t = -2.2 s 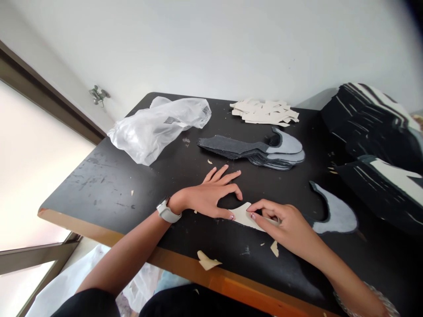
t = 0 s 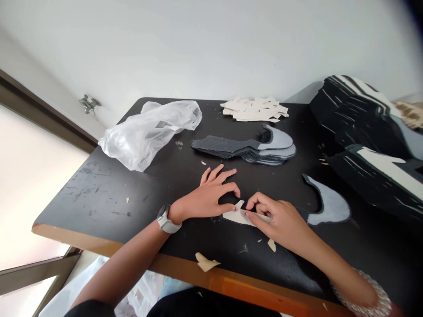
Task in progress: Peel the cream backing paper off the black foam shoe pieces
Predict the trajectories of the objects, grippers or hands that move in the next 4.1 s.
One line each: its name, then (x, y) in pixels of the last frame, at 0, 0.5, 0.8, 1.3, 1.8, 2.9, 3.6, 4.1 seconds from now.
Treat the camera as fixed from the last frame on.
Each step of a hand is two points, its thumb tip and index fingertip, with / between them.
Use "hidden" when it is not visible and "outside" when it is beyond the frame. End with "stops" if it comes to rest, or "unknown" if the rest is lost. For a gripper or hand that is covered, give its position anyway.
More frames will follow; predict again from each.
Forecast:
cream angular backing strip: (246, 218) (247, 217) (249, 218) (248, 218) (258, 219) (272, 218) (282, 217) (286, 217)
left hand: (235, 208)/(236, 200) (242, 199)/(237, 199) (243, 199)/(239, 194) (244, 199)/(245, 185) (245, 200)/(246, 184) (252, 217)/(269, 207) (253, 221)/(272, 217) (259, 226)/(274, 217)
right hand: (248, 212)/(251, 213) (248, 210)/(251, 211) (250, 211)/(254, 212) (249, 210)/(254, 212) (258, 209)/(273, 214) (278, 211)/(289, 215) (294, 212)/(305, 217) (301, 212)/(305, 216)

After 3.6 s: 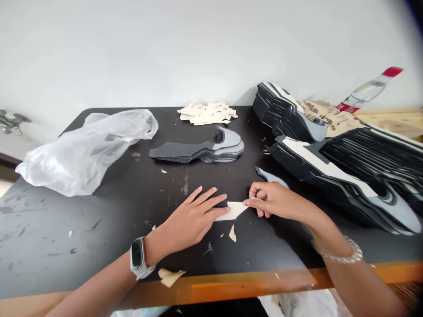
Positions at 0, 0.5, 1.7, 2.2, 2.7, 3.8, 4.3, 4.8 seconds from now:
black foam shoe piece with grey curved end: (272, 179) (272, 179) (272, 179) (272, 179) (278, 183) (360, 192) (341, 185) (310, 173)
cream angular backing strip: (237, 209) (240, 209) (239, 213) (239, 214) (229, 221) (333, 167) (322, 167) (307, 167)
left hand: (213, 219)/(229, 211) (217, 223)/(230, 211) (218, 223)/(231, 212) (218, 223)/(231, 214) (210, 220)/(224, 217) (191, 191)/(189, 166) (183, 183)/(182, 162) (160, 166)/(158, 151)
right hand: (246, 202)/(255, 204) (249, 201)/(255, 203) (257, 204)/(261, 206) (258, 206)/(266, 202) (235, 195)/(241, 199) (341, 176)/(347, 175) unknown

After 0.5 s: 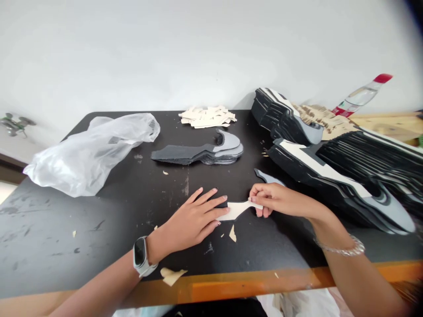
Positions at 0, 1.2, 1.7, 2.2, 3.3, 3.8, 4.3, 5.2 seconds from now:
black foam shoe piece with grey curved end: (270, 179) (270, 179) (270, 179) (275, 184) (353, 192) (333, 184) (302, 172) (302, 172)
cream angular backing strip: (239, 209) (239, 212) (239, 213) (229, 219) (326, 168) (315, 168) (301, 168) (301, 168)
left hand: (218, 223)/(230, 212) (219, 223)/(231, 213) (218, 223)/(231, 215) (211, 220)/(224, 217) (192, 191)/(191, 168) (184, 185)/(183, 164) (162, 167)/(161, 153) (160, 167)/(154, 154)
right hand: (248, 201)/(254, 204) (256, 205)/(261, 207) (257, 207)/(265, 202) (235, 195)/(241, 200) (336, 177)/(342, 177) unknown

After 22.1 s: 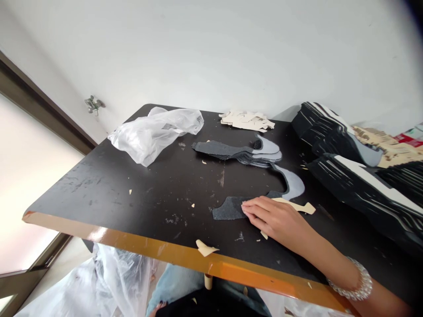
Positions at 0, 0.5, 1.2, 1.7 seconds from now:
cream angular backing strip: (287, 203) (287, 203) (304, 212) (285, 213)
right hand: (251, 213)/(245, 214) (250, 210)/(246, 211) (257, 204)/(253, 206) (249, 209)/(247, 205)

